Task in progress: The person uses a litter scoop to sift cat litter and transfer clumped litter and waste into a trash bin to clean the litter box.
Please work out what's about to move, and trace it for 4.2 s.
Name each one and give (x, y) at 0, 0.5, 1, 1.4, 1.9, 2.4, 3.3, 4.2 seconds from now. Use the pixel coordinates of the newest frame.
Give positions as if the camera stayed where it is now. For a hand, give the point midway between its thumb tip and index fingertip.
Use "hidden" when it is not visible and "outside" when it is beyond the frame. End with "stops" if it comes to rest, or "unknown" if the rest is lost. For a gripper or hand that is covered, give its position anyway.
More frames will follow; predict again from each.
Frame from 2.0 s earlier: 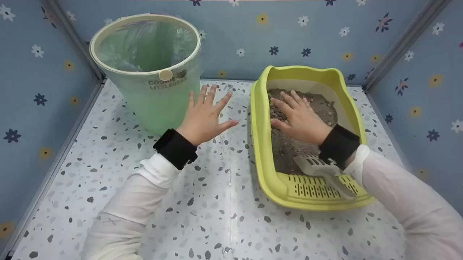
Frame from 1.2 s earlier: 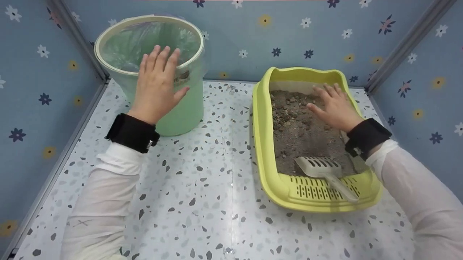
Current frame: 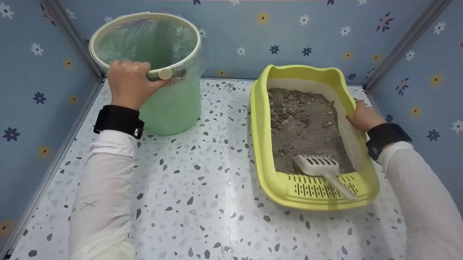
green trash bin with plastic liner: (152, 73) (152, 74) (152, 73) (155, 76) (159, 81) (167, 89) (173, 95) (181, 103)
left hand: (152, 78) (152, 78) (152, 79) (154, 84) (157, 90) (163, 101) (170, 113) (178, 126)

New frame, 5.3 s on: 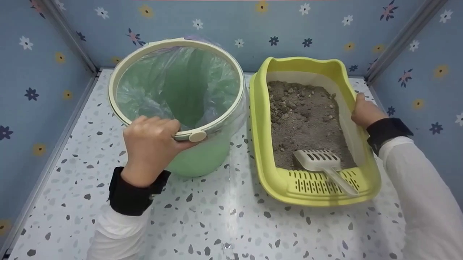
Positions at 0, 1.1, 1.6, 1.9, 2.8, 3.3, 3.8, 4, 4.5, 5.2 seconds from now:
white slotted litter scoop: (323, 163) (323, 163) (323, 163) (323, 163) (320, 162) (317, 161) (314, 145) (312, 135) (302, 132) (269, 173)
left hand: (181, 138) (185, 146) (185, 146) (185, 146) (185, 146) (186, 146) (185, 147) (185, 146) (192, 136) (220, 161)
right hand: (351, 104) (351, 106) (357, 111) (338, 126) (324, 177) (326, 174) (326, 163) (324, 158) (319, 164) (302, 202)

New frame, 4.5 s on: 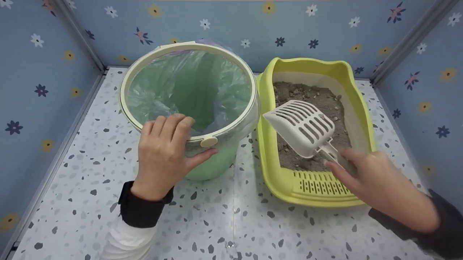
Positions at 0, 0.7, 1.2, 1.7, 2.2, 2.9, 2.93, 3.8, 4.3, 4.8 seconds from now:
white slotted litter scoop: (307, 133) (274, 173) (264, 193) (264, 190) (267, 178) (267, 168) (267, 168) (280, 183) (283, 182) (315, 144)
left hand: (200, 134) (229, 159) (234, 175) (233, 174) (232, 163) (226, 167) (227, 167) (246, 178) (248, 174) (217, 156)
right hand: (325, 165) (308, 202) (300, 212) (296, 203) (306, 177) (311, 170) (310, 169) (323, 165) (330, 163) (363, 136)

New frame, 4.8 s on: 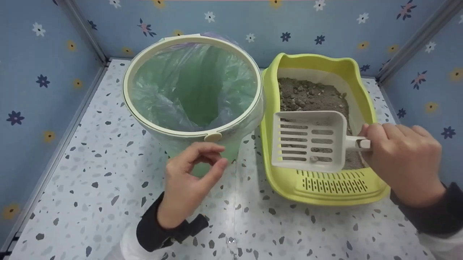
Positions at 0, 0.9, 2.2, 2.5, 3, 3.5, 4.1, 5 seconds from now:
white slotted litter scoop: (320, 142) (349, 116) (357, 129) (357, 132) (354, 139) (349, 142) (331, 146) (304, 154)
scoopful of gray litter clumps: hidden hidden hidden hidden (309, 154) (309, 154) (309, 154) (288, 156)
left hand: (221, 152) (111, 60) (135, 59) stops
right hand: (371, 135) (395, 119) (394, 119) (388, 117) (376, 120) (367, 125) (349, 128) (320, 144)

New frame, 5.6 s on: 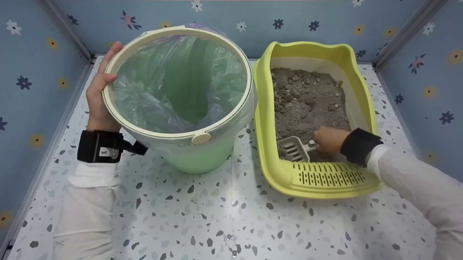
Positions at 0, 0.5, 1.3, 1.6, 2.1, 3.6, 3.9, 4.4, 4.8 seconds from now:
white slotted litter scoop: (297, 149) (300, 145) (297, 134) (301, 123) (303, 106) (307, 98) stops
scoopful of gray litter clumps: (283, 152) (284, 146) (283, 135) (287, 121) (291, 103) (300, 98) (302, 102) (298, 107) (300, 103)
right hand: (314, 144) (320, 139) (316, 134) (323, 129) (320, 120) (329, 102) (334, 102) (330, 107) (331, 112)

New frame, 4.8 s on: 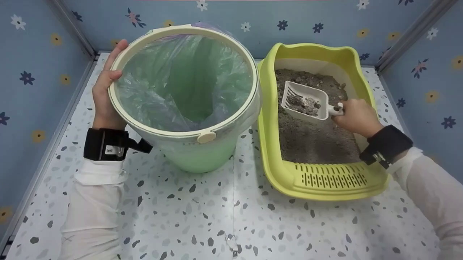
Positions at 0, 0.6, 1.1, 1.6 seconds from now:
right hand: (335, 114) (331, 124) (341, 113) (346, 107)

